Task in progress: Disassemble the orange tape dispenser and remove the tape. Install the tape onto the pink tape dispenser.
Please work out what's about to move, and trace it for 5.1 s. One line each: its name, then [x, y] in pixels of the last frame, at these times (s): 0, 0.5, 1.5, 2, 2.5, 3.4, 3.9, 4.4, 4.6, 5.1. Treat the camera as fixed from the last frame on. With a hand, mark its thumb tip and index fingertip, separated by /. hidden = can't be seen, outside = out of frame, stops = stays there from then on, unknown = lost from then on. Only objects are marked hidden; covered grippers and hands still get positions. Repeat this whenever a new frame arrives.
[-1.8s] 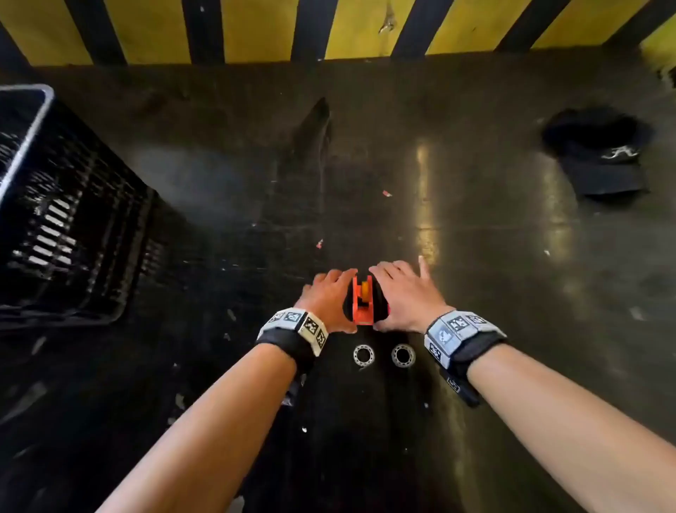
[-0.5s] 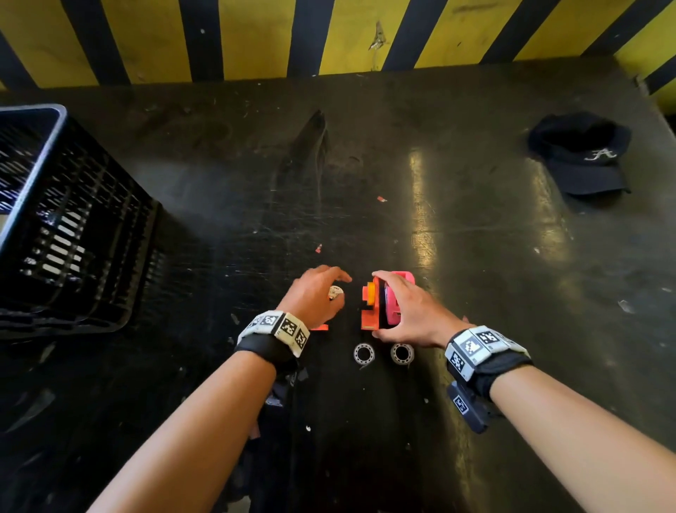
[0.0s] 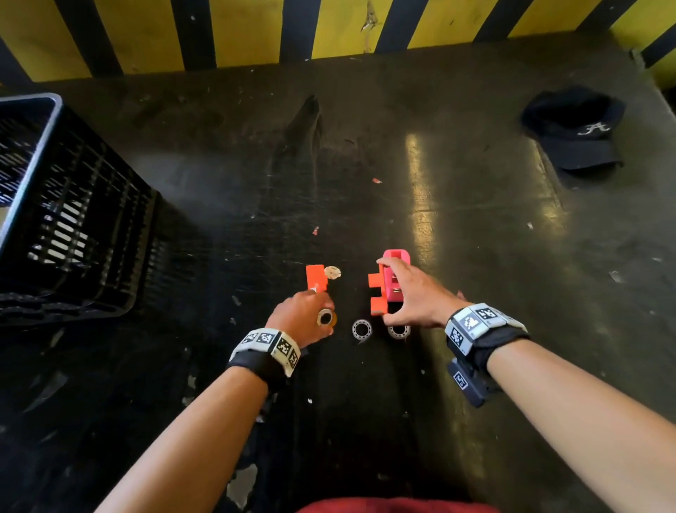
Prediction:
orange tape dispenser body: [378, 292] [386, 299] [377, 299] [374, 279] [376, 271] [382, 271] [382, 275] [383, 278] [383, 279] [379, 274]
orange tape dispenser side cover: [316, 278] [316, 278] [316, 278] [319, 279] [363, 258] [369, 270] [367, 275] stops
clear tape roll: [361, 330] [362, 333] [372, 282] [370, 263] [374, 255] [380, 256] [380, 259] [380, 262] [380, 263] [376, 256]
left hand: [330, 327]/[331, 306] [354, 340]/[376, 319] [372, 288]/[372, 266] [325, 310]/[314, 261] [364, 272]/[355, 247] [370, 274]/[362, 245] [369, 280]/[362, 249] [372, 283]/[364, 251] [369, 279]/[360, 254] [373, 280]/[368, 252]
right hand: [383, 321]/[381, 261] [392, 326]/[390, 265] [378, 319]/[372, 268] [377, 297]/[373, 255] [378, 284]/[370, 249] [385, 281]/[379, 250] [386, 283]/[378, 256] [387, 288]/[379, 257] [387, 290]/[378, 256] [382, 285]/[374, 254]

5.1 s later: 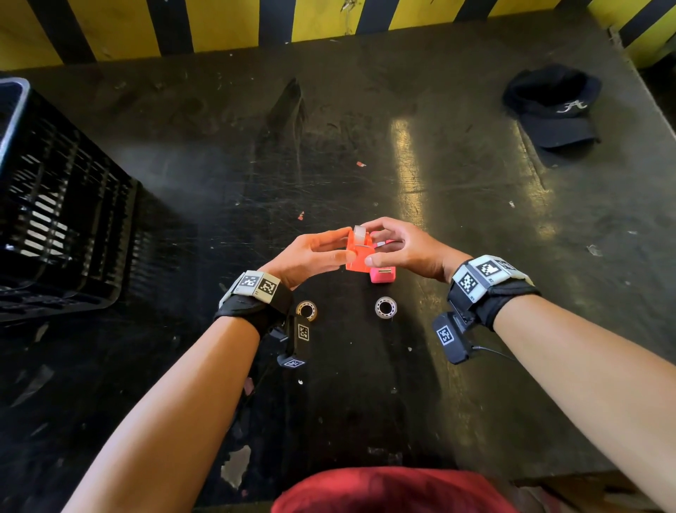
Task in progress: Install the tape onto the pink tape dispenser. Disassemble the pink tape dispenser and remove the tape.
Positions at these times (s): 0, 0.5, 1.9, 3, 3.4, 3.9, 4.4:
orange tape dispenser body: [362, 252] [364, 264] [365, 264] [358, 251] [345, 246] [352, 255] [352, 255]
orange tape dispenser side cover: [350, 250] [353, 262] [353, 266] [345, 250] stops
pink tape dispenser: [382, 264] [382, 264] [382, 264] [382, 264] [382, 259] [381, 254] [382, 248]
clear tape roll: [359, 235] [362, 247] [361, 248] [352, 246] [344, 244] stops
left hand: [355, 257]/[352, 232] [358, 242]/[357, 222] [358, 267]/[359, 269] [352, 281]/[347, 208] [348, 280]/[340, 215] [350, 285]/[337, 211] [380, 255]/[378, 228]
right hand: [365, 262]/[358, 233] [368, 277]/[363, 236] [366, 277]/[368, 240] [360, 280]/[358, 230] [352, 278]/[352, 230] [384, 287]/[385, 226] [383, 279]/[385, 221]

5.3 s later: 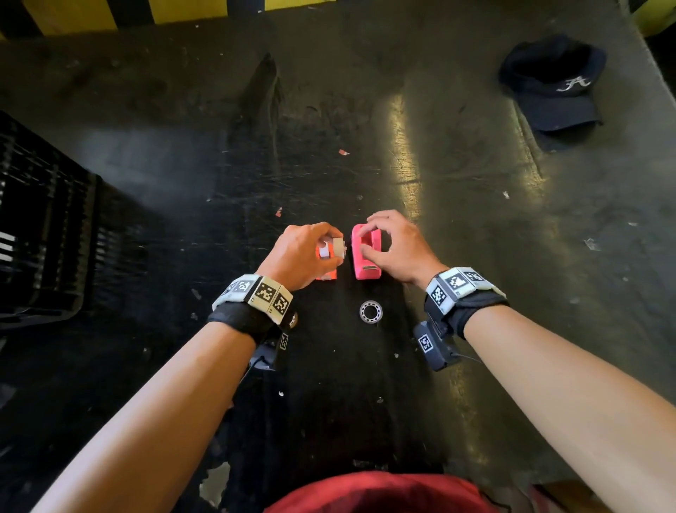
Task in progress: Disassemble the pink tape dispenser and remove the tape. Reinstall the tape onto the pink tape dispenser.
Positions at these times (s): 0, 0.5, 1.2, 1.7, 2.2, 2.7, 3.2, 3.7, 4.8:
clear tape roll: [371, 311] [371, 311] [371, 311] [378, 295] [372, 295] [366, 290] [361, 244] [363, 235] [364, 238]
clear tape roll: [338, 249] [343, 259] [336, 297] [332, 320] stops
clear plastic tape spindle: [346, 250] [351, 260] [388, 293] [398, 294] [381, 293] [373, 290] [366, 244] hidden hidden
left hand: [338, 262]/[337, 237] [345, 274]/[344, 249] [359, 326]/[364, 289] [378, 312]/[373, 285] [372, 315]/[372, 283] [364, 305]/[365, 276] [359, 256]/[355, 233] [367, 250]/[362, 226] [364, 237]/[362, 233]
right hand: [359, 250]/[359, 232] [350, 263]/[353, 258] [391, 295]/[397, 297] [404, 296]/[405, 299] [382, 296]/[381, 295] [392, 293]/[389, 281] [373, 292]/[376, 220] [363, 281]/[367, 216] [367, 282]/[367, 222]

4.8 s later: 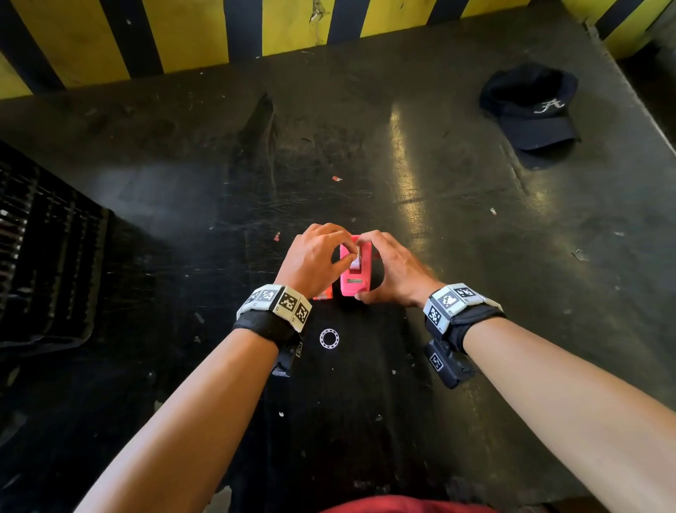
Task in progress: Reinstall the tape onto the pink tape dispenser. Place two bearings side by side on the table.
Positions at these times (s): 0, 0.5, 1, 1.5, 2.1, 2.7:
yellowish tape roll: [284, 338] [284, 338] [284, 338] [284, 338] [287, 341] [242, 303]
clear tape roll: [330, 338] [330, 338] [330, 338] [330, 338] [331, 336] [293, 292]
left hand: [354, 256]/[352, 253] [354, 290]/[351, 286] [344, 299]/[354, 297] [291, 296]/[300, 290] [291, 353]/[294, 325] [254, 303]/[251, 284]
right hand: [360, 299]/[358, 242] [355, 304]/[355, 252] [356, 305]/[356, 249] [364, 304]/[363, 242] [333, 358]/[323, 327] [292, 305]/[284, 285]

